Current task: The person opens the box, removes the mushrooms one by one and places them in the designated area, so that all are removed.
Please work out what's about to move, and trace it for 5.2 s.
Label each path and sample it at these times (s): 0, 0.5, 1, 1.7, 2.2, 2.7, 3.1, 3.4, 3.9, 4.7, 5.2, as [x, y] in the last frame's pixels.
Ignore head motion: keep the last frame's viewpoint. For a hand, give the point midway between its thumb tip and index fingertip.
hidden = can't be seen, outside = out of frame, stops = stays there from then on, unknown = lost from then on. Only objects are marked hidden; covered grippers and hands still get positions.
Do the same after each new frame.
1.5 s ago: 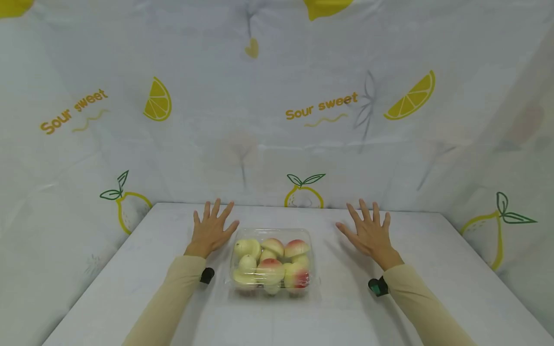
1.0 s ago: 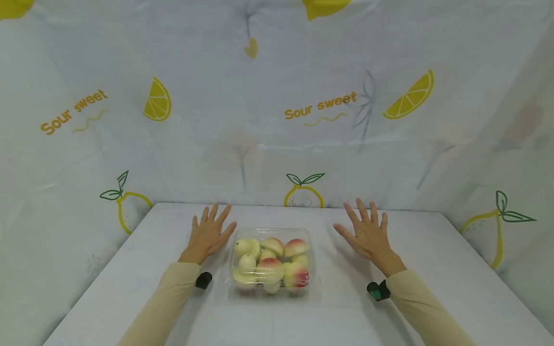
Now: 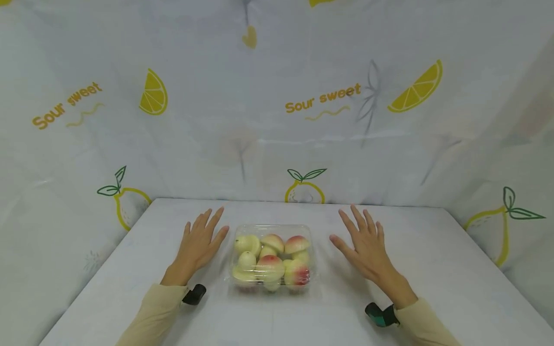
left hand: [230, 219] [232, 229] [231, 237] [239, 246] [239, 254] [237, 262] [237, 264] [237, 265] [235, 275] stops
right hand: [343, 225] [336, 236] [327, 248] [320, 263] [320, 268] [320, 270] [320, 273] [320, 273] [322, 277] [322, 284] [323, 284]

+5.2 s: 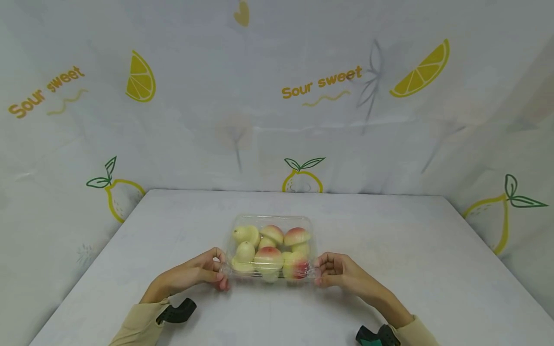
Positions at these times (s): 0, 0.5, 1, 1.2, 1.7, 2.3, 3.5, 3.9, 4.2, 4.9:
left hand: [230, 273] [230, 276] [230, 276] [230, 276] [229, 276] [232, 272] [230, 273] [231, 274] [230, 269] [234, 252]
right hand: [322, 277] [323, 278] [323, 279] [324, 279] [324, 279] [323, 278] [319, 281] [317, 281] [320, 276] [323, 252]

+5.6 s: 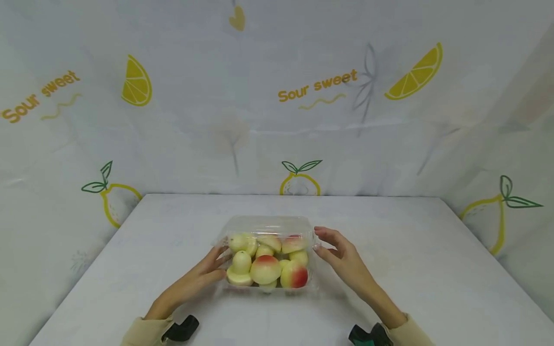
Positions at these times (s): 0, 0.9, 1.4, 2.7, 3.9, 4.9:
right hand: [320, 241] [317, 225] [316, 213] [315, 208] [316, 220] [305, 247]

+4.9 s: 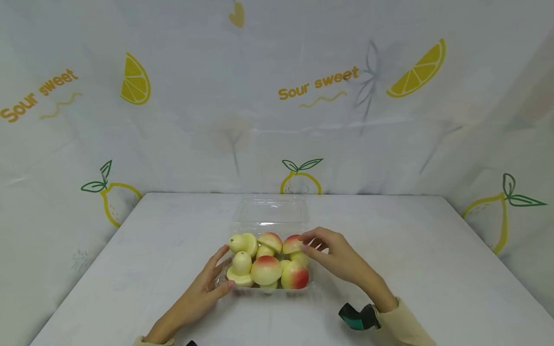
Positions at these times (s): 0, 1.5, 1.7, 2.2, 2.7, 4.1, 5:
red-capped toy mushroom: [294, 275] [294, 275] [294, 275] [296, 269] [297, 270] [305, 259] [316, 246]
right hand: [306, 247] [295, 277] [295, 275] [298, 264] [295, 266] [301, 251] [312, 238]

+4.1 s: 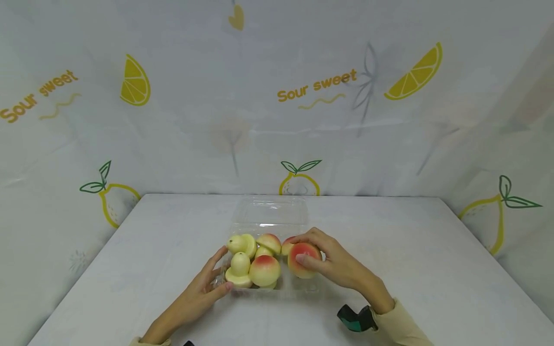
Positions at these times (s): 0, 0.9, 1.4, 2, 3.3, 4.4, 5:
red-capped toy mushroom: [304, 259] [315, 247] [316, 247] [316, 248] [356, 226] [369, 228] [370, 229]
right hand: [300, 252] [310, 239] [311, 239] [314, 251] [357, 220] [372, 224] [375, 223]

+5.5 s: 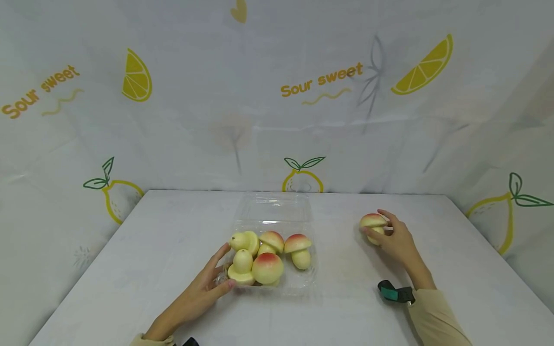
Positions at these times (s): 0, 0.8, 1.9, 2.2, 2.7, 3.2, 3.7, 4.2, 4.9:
right hand: [380, 220] [372, 212] [319, 235] [310, 242] [300, 252] [301, 252] [300, 255] [300, 255] [304, 245]

